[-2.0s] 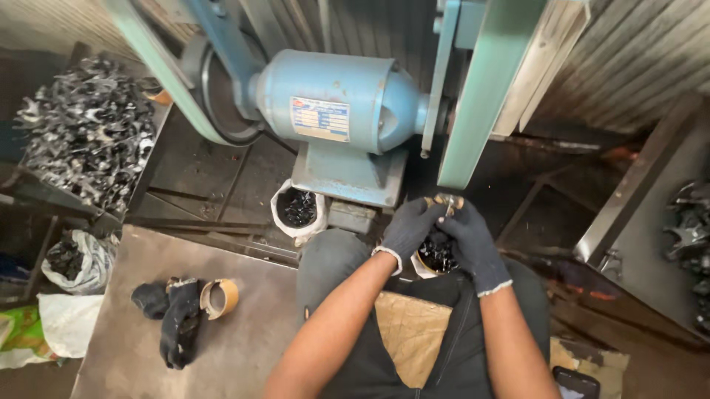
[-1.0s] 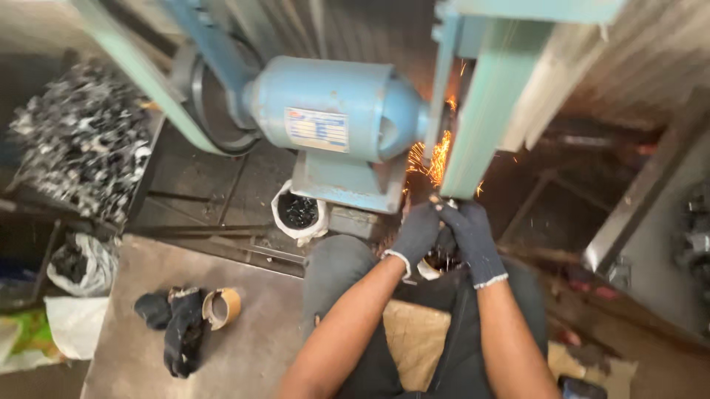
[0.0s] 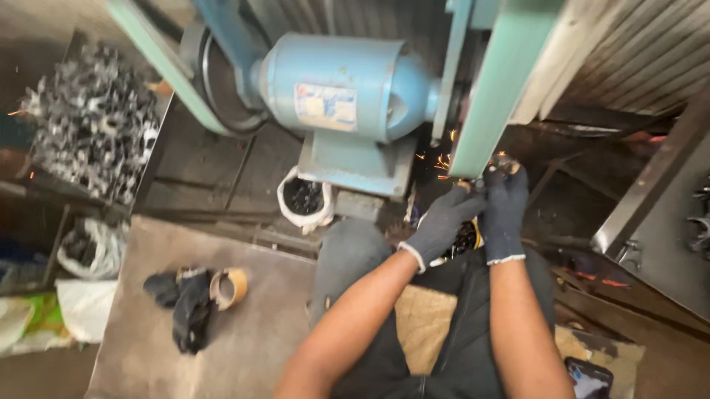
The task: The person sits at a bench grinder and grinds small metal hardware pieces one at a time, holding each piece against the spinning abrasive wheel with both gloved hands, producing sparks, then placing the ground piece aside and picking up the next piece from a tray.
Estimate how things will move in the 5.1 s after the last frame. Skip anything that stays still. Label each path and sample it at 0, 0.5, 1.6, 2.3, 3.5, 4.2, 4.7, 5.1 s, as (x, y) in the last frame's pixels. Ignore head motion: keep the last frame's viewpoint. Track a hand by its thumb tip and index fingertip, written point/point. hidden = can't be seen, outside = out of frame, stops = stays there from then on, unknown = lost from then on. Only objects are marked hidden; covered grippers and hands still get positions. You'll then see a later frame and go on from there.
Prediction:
small forked metal piece: (630, 254) hidden (481, 226) (467, 190) (478, 208) (458, 189) (473, 189) (459, 205)
left hand: (474, 204)/(482, 197) (470, 246)/(458, 239) (463, 234)/(466, 205) (461, 189)/(455, 198) (474, 211)/(462, 204) (449, 189)/(446, 198) (466, 192)/(461, 195) (443, 209)/(436, 203)
right hand: (490, 169)/(495, 158) (611, 230)/(638, 223) (481, 230)/(471, 224) (476, 194)/(473, 188) (484, 210)/(485, 200) (463, 196)/(461, 192) (477, 198)/(478, 198) (464, 202)/(457, 203)

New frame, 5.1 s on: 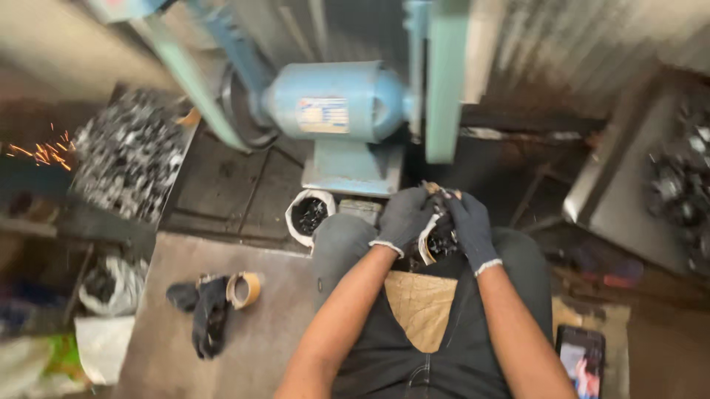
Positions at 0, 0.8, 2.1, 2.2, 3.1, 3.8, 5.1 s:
small forked metal piece: (443, 195) (444, 185) (446, 219) (453, 216) (453, 187) (446, 185) (458, 192)
left hand: (432, 203)/(426, 200) (437, 186)/(430, 195) (444, 215)/(447, 221) (446, 212)/(451, 220) (442, 191)/(446, 196) (443, 187)/(438, 191) (445, 196)/(443, 206)
right hand: (449, 196)/(444, 199) (452, 188)/(449, 189) (443, 235)/(437, 209) (445, 237)/(441, 205) (448, 204)/(440, 184) (442, 194)/(437, 179) (462, 194)/(468, 176)

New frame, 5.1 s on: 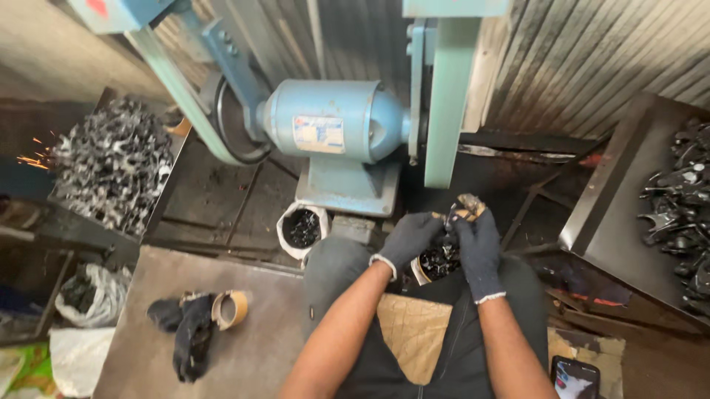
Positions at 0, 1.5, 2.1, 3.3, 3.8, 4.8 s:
small forked metal piece: hidden hidden hidden (448, 267) (433, 224) hidden
left hand: (440, 218)/(437, 228) (475, 293)/(475, 282) (473, 285)/(471, 272) (437, 253)/(431, 246) (431, 217)/(440, 221) (452, 265)/(444, 258)
right hand: (457, 217)/(463, 199) (606, 212)/(617, 204) (619, 203)/(619, 203) (439, 282)/(439, 253) (429, 231)/(424, 210) (616, 188)/(634, 174)

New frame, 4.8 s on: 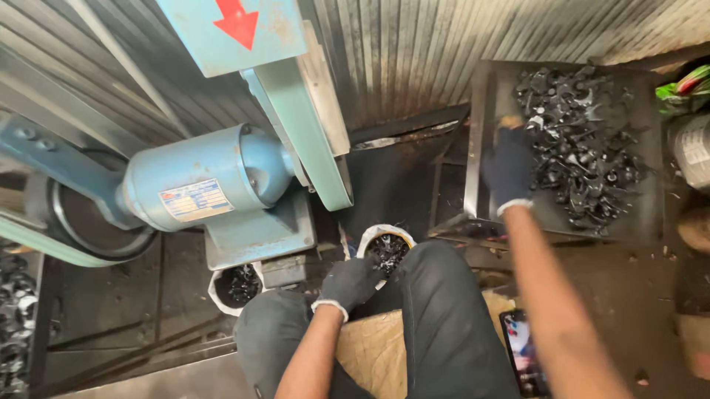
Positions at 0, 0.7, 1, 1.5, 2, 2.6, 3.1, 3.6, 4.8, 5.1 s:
small forked metal piece: hidden (466, 204) (372, 271) (377, 265) (384, 268) (389, 279) (349, 238) (354, 218) (352, 212) (369, 204)
left hand: (384, 268)/(376, 264) (393, 267)/(396, 258) (377, 281)/(380, 271) (365, 267)/(366, 256) (379, 277)/(378, 266) (382, 278)/(390, 276) (344, 228)/(356, 232) (351, 221)/(353, 216) (344, 214)/(344, 224) (361, 211)/(358, 217)
right hand: (489, 146)/(497, 129) (452, 212)/(465, 175) (373, 295)/(376, 256) (382, 282)/(375, 254) (388, 288)/(377, 260) (385, 297)/(372, 267) (346, 247)/(334, 226) (355, 233)/(346, 220) (356, 214)/(352, 214) (374, 210)/(369, 206)

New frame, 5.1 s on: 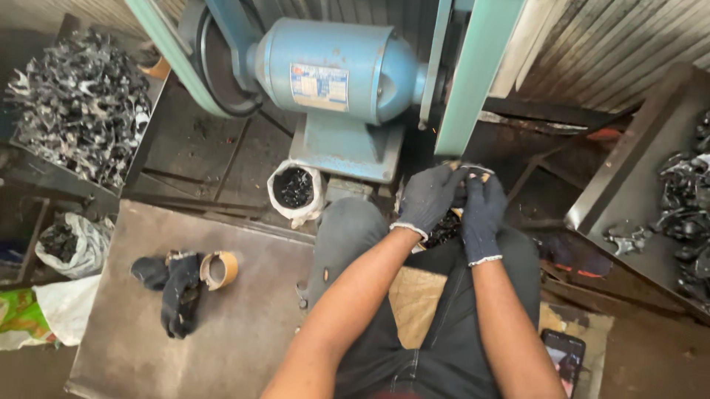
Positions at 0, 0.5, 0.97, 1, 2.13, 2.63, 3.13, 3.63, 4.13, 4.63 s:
small forked metal piece: (470, 170) (462, 203) hidden hidden hidden hidden hidden hidden hidden hidden
left hand: (461, 173)/(452, 177) (449, 209)/(443, 203) (461, 243)/(464, 237) (459, 243)/(464, 237) (460, 248)/(456, 215) unknown
right hand: (472, 178)/(468, 172) (481, 212)/(488, 198) (630, 229)/(667, 230) (632, 227)/(670, 226) (462, 250)/(479, 218) unknown

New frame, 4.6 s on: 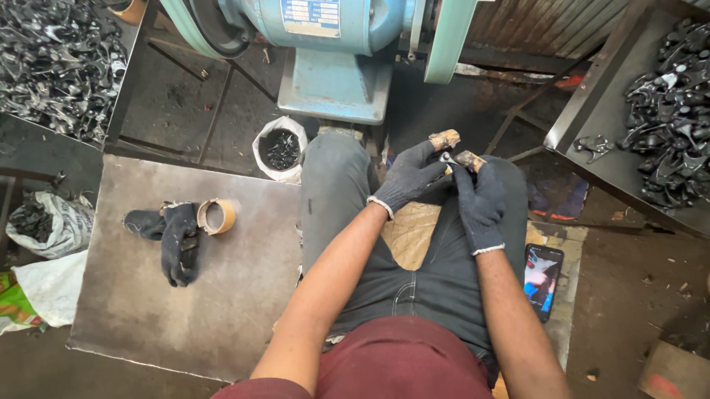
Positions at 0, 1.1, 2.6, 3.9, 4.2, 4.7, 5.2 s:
small forked metal piece: (450, 160) (447, 163) (443, 114) (460, 126) (448, 122) (443, 113) (453, 117)
left hand: (446, 167)/(448, 139) (444, 172)/(443, 166) (433, 113)/(427, 115) (451, 126)/(449, 119) (438, 123)/(434, 120) (439, 121)/(432, 131) (445, 115)/(440, 114)
right hand: (458, 167)/(465, 155) (454, 167)/(458, 153) (439, 126)/(443, 118) (458, 133)/(469, 122) (448, 131)/(453, 123) (456, 110)/(452, 111) (464, 121)/(456, 116)

